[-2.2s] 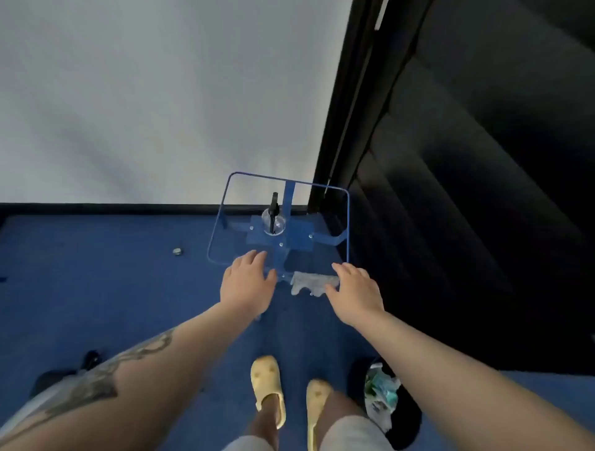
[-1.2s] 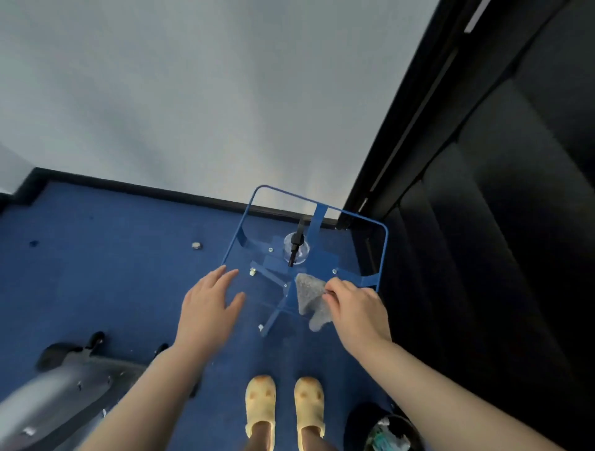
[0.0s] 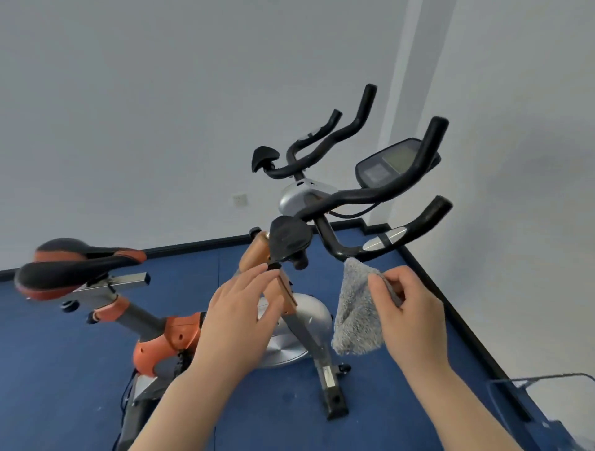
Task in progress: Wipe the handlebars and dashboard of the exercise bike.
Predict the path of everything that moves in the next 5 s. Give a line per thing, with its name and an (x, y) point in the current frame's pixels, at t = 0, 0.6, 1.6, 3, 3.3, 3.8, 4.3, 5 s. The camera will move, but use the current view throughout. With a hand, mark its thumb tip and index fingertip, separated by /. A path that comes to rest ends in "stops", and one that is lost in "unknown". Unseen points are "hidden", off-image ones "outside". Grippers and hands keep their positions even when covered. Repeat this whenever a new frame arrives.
gray cleaning rag: (359, 310) (301, 285) (297, 231) (288, 231) (297, 223) (300, 234) (290, 218) (288, 238)
left hand: (278, 294)/(281, 271) (221, 270)/(231, 250) (266, 220)/(283, 211) (261, 216)/(279, 213) (273, 219)/(285, 215) (270, 227)/(274, 228) (271, 221)/(280, 219) (275, 219)/(286, 209)
right hand: (373, 277)/(377, 291) (314, 251)/(318, 263) (284, 235)/(290, 235) (278, 231)/(275, 229) (283, 235)/(285, 232) (287, 229)/(286, 229) (279, 224)/(280, 221) (273, 250)/(271, 250)

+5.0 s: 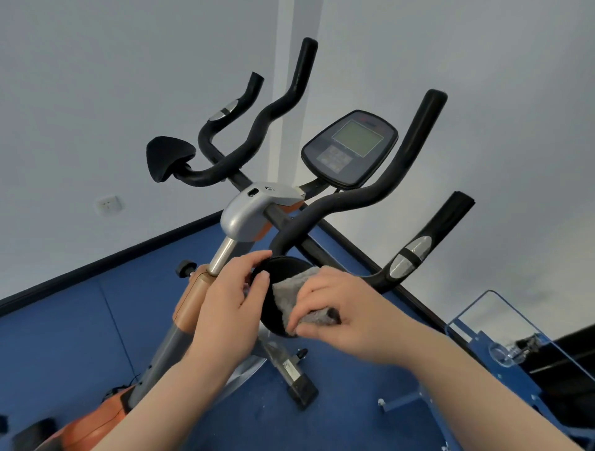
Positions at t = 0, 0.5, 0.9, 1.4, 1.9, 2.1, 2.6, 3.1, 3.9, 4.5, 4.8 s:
gray cleaning rag: (299, 298) (357, 272) (349, 267) (325, 252) (326, 253) (313, 243) (397, 251) (421, 236) (443, 197) (450, 197) (456, 208)
left hand: (266, 272)/(277, 252) (306, 265)/(303, 247) (301, 256)/(303, 256) (286, 242)/(294, 246) (288, 241)/(298, 243) (290, 242)/(299, 238) (353, 252)/(354, 237) (384, 249)/(386, 239) (405, 243)/(404, 248) stops
right hand: (293, 331)/(290, 333) (344, 289)/(348, 278) (345, 288)/(340, 268) (317, 248)/(316, 243) (315, 245)/(316, 242) (301, 233)/(310, 241) (373, 276)/(369, 269) (405, 258)/(398, 249) (460, 187)/(446, 183) (480, 195)/(478, 177) (463, 220)/(487, 200)

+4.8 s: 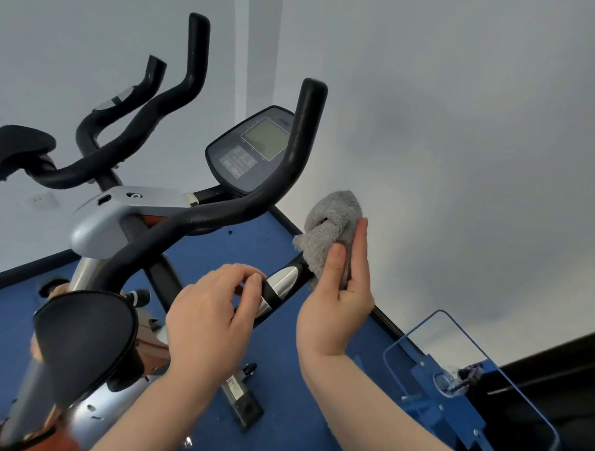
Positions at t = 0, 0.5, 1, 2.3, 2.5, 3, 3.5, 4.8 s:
gray cleaning rag: (330, 232) (324, 250) (293, 254) (163, 279) (158, 275) (86, 247) (107, 233) (249, 175)
left hand: (251, 274)/(263, 285) (252, 275)/(260, 286) (224, 279)/(240, 270) (81, 271)/(100, 260) (83, 269)/(98, 258) (37, 284)/(36, 281) (80, 264)/(77, 250) (182, 211)/(195, 185)
right hand: (339, 247)/(365, 224) (340, 257)/(345, 234) (279, 287)/(273, 274) (141, 272)/(170, 276) (136, 260)/(165, 267) (76, 275)/(71, 271) (114, 267)/(89, 265) (254, 197)/(239, 186)

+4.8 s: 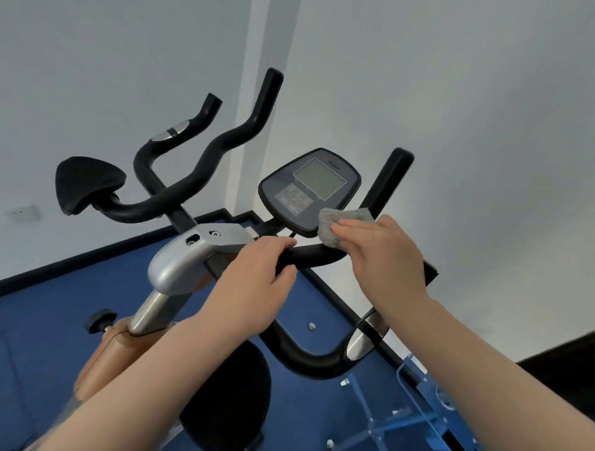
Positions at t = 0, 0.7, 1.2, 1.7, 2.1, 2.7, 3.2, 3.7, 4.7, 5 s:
gray cleaning rag: (340, 224) (375, 171) (411, 214) (365, 237) (366, 188) (328, 260) (316, 253) (288, 272) (221, 253) (231, 264)
left hand: (292, 258)/(297, 233) (294, 267)/(303, 243) (295, 266)/(304, 243) (296, 265)/(301, 242) (275, 274)/(284, 247) (229, 295)/(236, 274) (215, 308)/(224, 295) (185, 320)/(211, 310) (227, 322)/(216, 304) (225, 322)/(216, 303)
right hand: (343, 243)/(332, 234) (423, 171)/(395, 164) (417, 192)/(414, 177) (369, 241)/(366, 241) (374, 217)/(357, 207) (329, 239)/(328, 215) (307, 230)/(303, 224) (267, 241)/(256, 238) (204, 260)/(200, 254) (219, 275)/(215, 267)

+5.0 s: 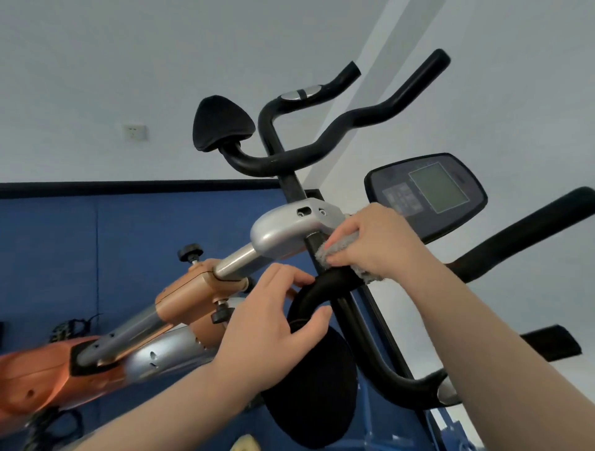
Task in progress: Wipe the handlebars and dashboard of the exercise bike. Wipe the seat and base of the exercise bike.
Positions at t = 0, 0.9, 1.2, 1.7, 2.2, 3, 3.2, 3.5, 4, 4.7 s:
gray cleaning rag: (338, 250) (328, 245) (329, 238) (410, 351) outside hidden hidden hidden hidden outside
left hand: (331, 311)/(322, 287) (322, 305)/(320, 285) (316, 303)/(322, 288) (274, 321)/(285, 312) outside unknown
right hand: (323, 257)/(321, 248) (308, 257)/(309, 250) (311, 239)/(311, 232) (391, 328)/(394, 322) outside unknown

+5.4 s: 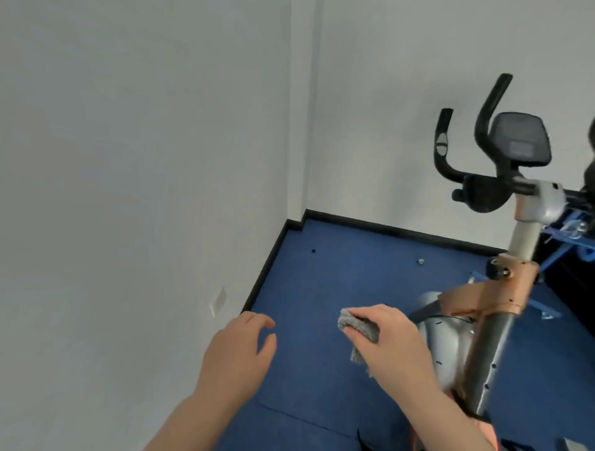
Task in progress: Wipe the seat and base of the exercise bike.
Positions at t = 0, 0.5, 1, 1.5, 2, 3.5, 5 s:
gray cleaning rag: (358, 328) (440, 257) (489, 175) (485, 176) (487, 176) (473, 183) (515, 170)
left hand: (272, 329)/(277, 321) (368, 251)/(373, 250) (439, 194)/(444, 191) (466, 170)/(477, 175) (467, 171)/(483, 175) (460, 171)/(475, 180) (478, 175)/(496, 173)
right hand: (344, 325)/(342, 316) (428, 255)/(431, 245) (487, 174)/(487, 165) (483, 179)/(485, 167) (484, 187)/(482, 172) (468, 192)/(471, 175) (509, 167)/(511, 159)

